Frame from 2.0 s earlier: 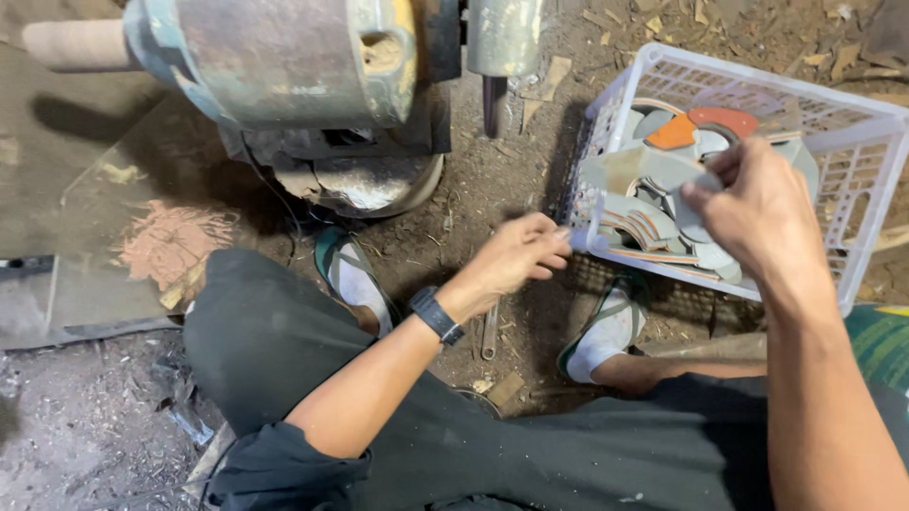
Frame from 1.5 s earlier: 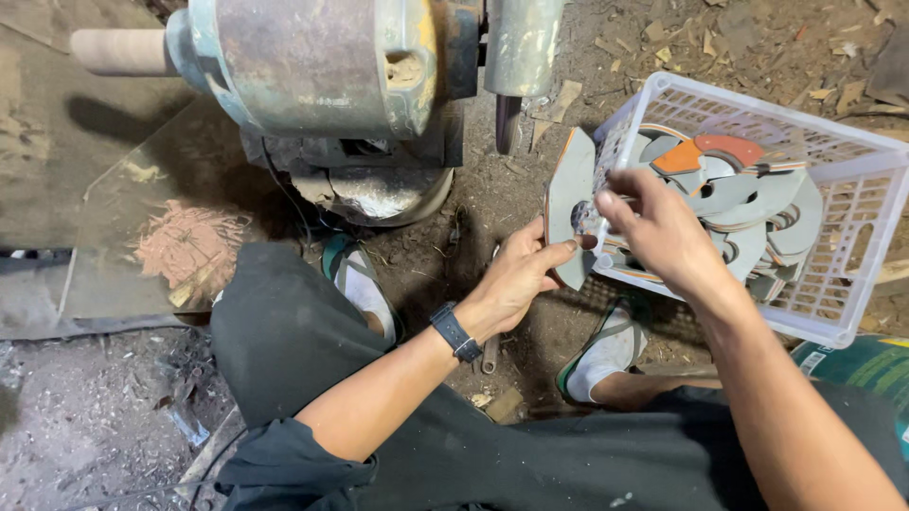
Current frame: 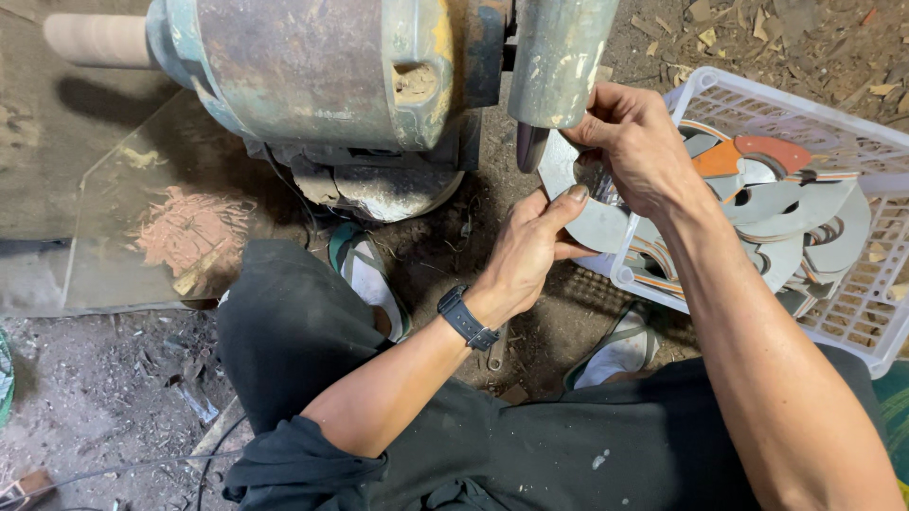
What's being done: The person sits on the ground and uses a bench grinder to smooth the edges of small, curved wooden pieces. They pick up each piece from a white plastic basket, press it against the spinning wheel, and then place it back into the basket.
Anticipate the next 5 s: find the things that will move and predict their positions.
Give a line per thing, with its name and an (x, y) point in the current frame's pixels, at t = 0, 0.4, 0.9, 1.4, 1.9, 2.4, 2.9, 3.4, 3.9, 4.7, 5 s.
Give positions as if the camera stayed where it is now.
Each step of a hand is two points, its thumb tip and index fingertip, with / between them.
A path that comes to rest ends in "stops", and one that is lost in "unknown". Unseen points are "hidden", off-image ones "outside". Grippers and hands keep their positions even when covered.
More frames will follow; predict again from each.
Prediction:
grey curved wooden piece with orange-striped edge: (572, 202) (569, 201) (553, 200) (564, 202) (560, 192) (561, 194) (554, 184) (544, 197) (563, 214) (566, 192) (566, 187)
left hand: (577, 191)/(595, 190) (574, 193)/(591, 191) (570, 212)/(587, 214) (566, 251)/(551, 251) (574, 222)/(583, 217) (567, 186)/(585, 188) (566, 180)/(581, 181) (561, 212)/(578, 213) (544, 231)/(563, 226) (540, 229)/(554, 224) (539, 218)/(554, 214)
right hand: (565, 121)/(558, 117) (561, 123)/(556, 123) (554, 141)/(550, 147) (585, 174)/(562, 177) (573, 158)/(563, 153) (554, 124)/(548, 122) (549, 115)/(549, 117) (543, 148)/(538, 150) (578, 173)/(571, 161) (559, 134)/(552, 135) (559, 127)/(554, 127)

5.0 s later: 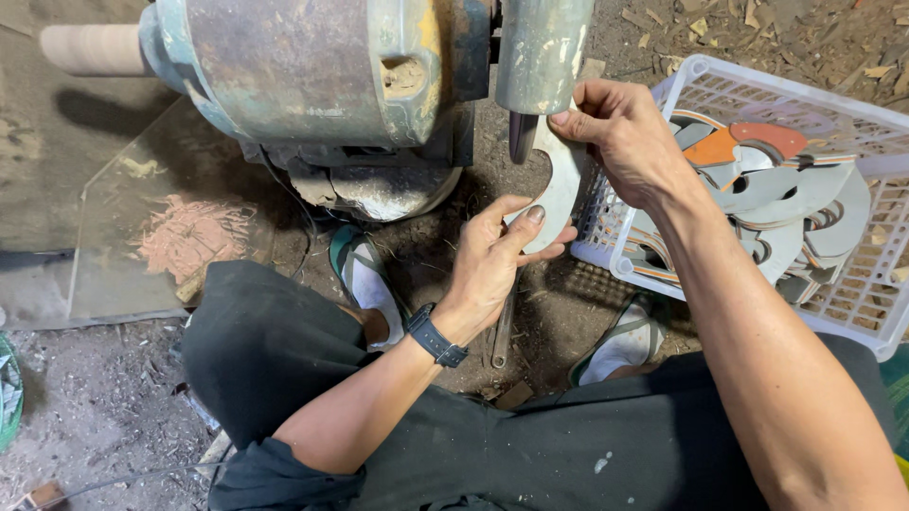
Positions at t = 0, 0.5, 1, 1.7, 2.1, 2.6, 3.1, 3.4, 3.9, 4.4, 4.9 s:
grey curved wooden piece with orange-striped edge: (564, 179) (564, 168) (562, 166) (581, 204) (618, 177) (622, 167) (623, 159) (620, 161) (578, 192) (564, 175) (570, 163)
left hand: (538, 211)/(553, 207) (537, 197)/(552, 193) (534, 197)/(550, 193) (569, 254)/(577, 251) (644, 223)/(647, 213) (649, 208)/(659, 197) (648, 203)/(655, 191) (639, 213)/(638, 193) (568, 249)/(576, 244) (541, 226)/(547, 217) (544, 214)/(551, 218)
right hand: (554, 118)/(549, 118) (557, 108)/(552, 104) (554, 108)/(547, 103) (562, 153)/(557, 160) (567, 135)/(571, 153) (557, 132)/(577, 150) (558, 126)/(585, 144) (561, 122)/(573, 142) (551, 134)/(556, 152) (553, 106)/(555, 128) (565, 96)/(562, 114)

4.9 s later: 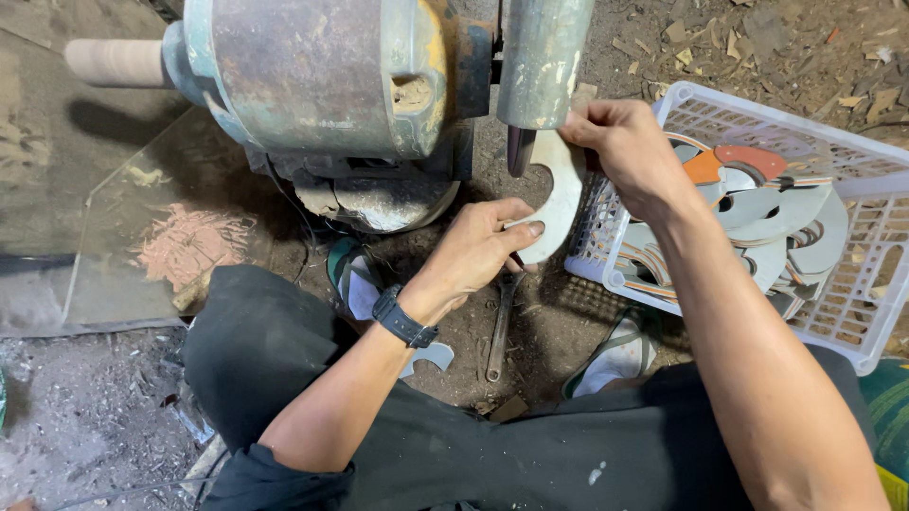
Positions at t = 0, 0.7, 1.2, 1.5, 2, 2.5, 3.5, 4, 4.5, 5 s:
grey curved wooden piece with orange-striped edge: (564, 182) (592, 224) (597, 199) (596, 196) (595, 194) (596, 191) (588, 202) (590, 199) (582, 185) (596, 173)
left hand: (539, 229)/(546, 234) (599, 260)/(602, 261) (608, 223)/(609, 226) (610, 217)/(611, 217) (608, 212)/(613, 211) (606, 213)/(611, 214) (591, 239)/(582, 237) (588, 257)/(559, 218) (644, 218)/(662, 196) (674, 170)/(672, 175)
right hand: (559, 119)/(557, 135) (565, 175)/(561, 190) (547, 142)/(544, 160) (546, 135)/(542, 152) (548, 133)/(539, 141) (547, 135)/(539, 141) (567, 154)/(562, 169) (601, 143)/(602, 163) (573, 144)/(573, 161) (562, 143)/(563, 126)

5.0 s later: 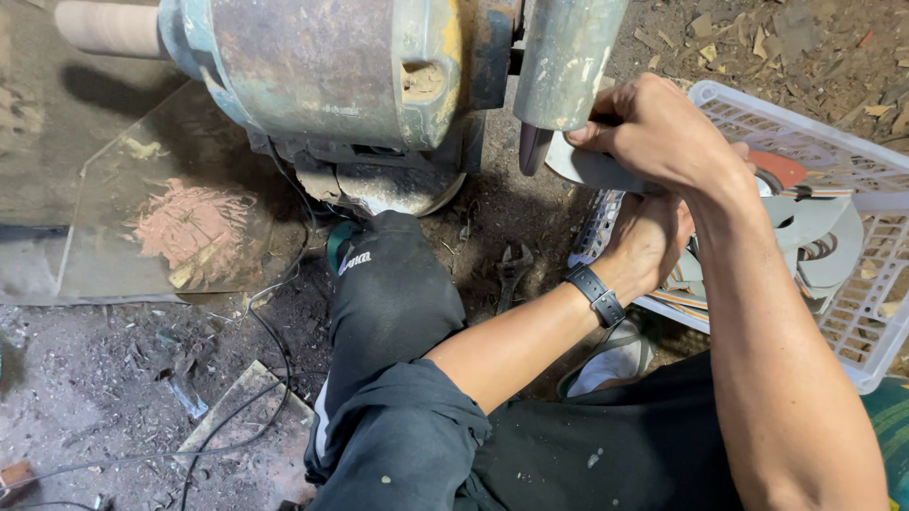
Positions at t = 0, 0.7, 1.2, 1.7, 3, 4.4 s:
grey curved wooden piece with orange-striped edge: (608, 170) (607, 165) (608, 173) (591, 193) (560, 186) (563, 157)
left hand: (689, 172)/(686, 176) (690, 150)/(723, 145) (678, 193)/(682, 193) (647, 230)/(668, 234) (583, 230)/(591, 256) (572, 187)/(584, 199)
right hand: (576, 138)/(578, 120) (591, 135)/(578, 113) (586, 137)/(577, 120) (572, 127)/(579, 151) (590, 105)/(584, 137) (611, 57)/(587, 95)

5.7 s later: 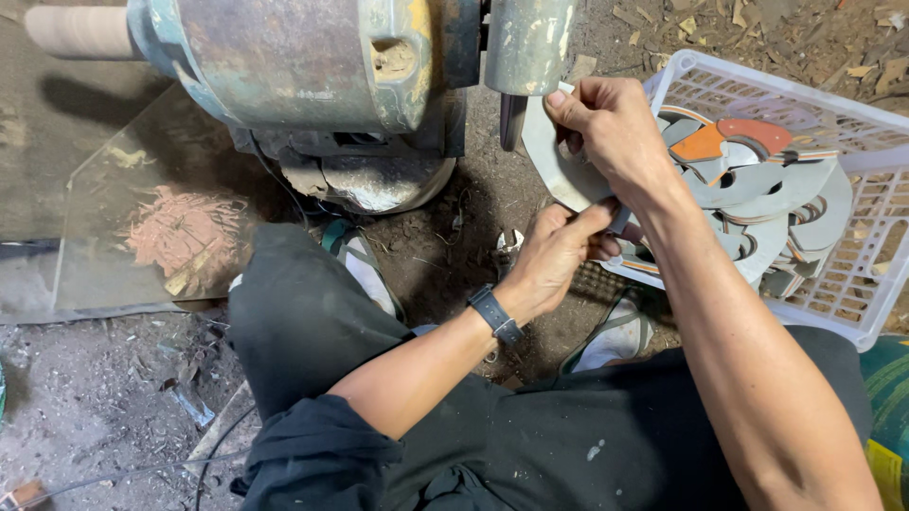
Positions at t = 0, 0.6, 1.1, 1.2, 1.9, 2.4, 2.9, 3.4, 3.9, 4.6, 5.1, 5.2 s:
grey curved wooden piece with orange-striped edge: (561, 170) (584, 158) (607, 187) (609, 196) (590, 177) (559, 165) (545, 158) (536, 157) (538, 154) (536, 154) (542, 169) (545, 179)
left hand: (604, 207)/(622, 215) (676, 170)/(676, 201) (672, 260)/(664, 260) (624, 257)/(616, 262) (554, 242)/(557, 240) (548, 198)/(558, 191) (532, 192)/(534, 194) (527, 189)/(535, 193) (530, 185)/(536, 190) (527, 185)/(532, 192) (524, 215)/(517, 206) (519, 222)/(512, 215)
right hand: (548, 95)/(559, 131) (551, 111)/(559, 110) (560, 153)/(595, 187) (562, 165)/(594, 198) (657, 121)/(643, 113) (585, 140)/(581, 121) (564, 136)/(562, 115) (559, 132)/(559, 115) (563, 127)/(565, 111) (559, 126)/(559, 109) (567, 167)/(558, 149) (578, 175)/(573, 152)

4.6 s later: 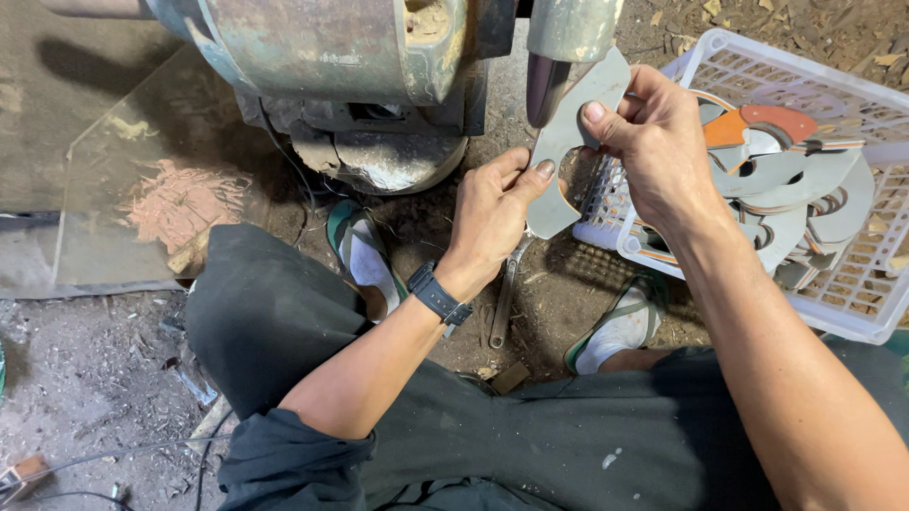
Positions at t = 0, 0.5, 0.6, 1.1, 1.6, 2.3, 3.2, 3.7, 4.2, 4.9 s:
grey curved wooden piece with orange-striped edge: (565, 132) (569, 149) (570, 159) (482, 301) (412, 285) stops
white plastic basket: (766, 185) (766, 185) (766, 185) (766, 185) (785, 187) (790, 197) (633, 220) stops
grey curved wooden piece: hidden hidden hidden hidden hidden hidden (538, 289) (580, 214) (569, 166) (566, 172)
left hand: (548, 167)/(552, 174) (543, 197)/(536, 189) (538, 205)/(530, 198) (475, 293)/(471, 284) (521, 286)/(513, 274) (607, 270)/(633, 251) (517, 298)/(528, 277) (593, 245)/(594, 251) (585, 192)/(600, 188) (578, 184)/(597, 177)
right hand: (585, 104)/(585, 88) (589, 149)/(580, 130) (598, 158)/(593, 135) (650, 209)/(650, 184) (606, 231)/(621, 183) (602, 213)/(605, 203) (562, 259)/(556, 247) (597, 169)/(587, 167) (579, 117)/(568, 127) (567, 108)/(559, 119)

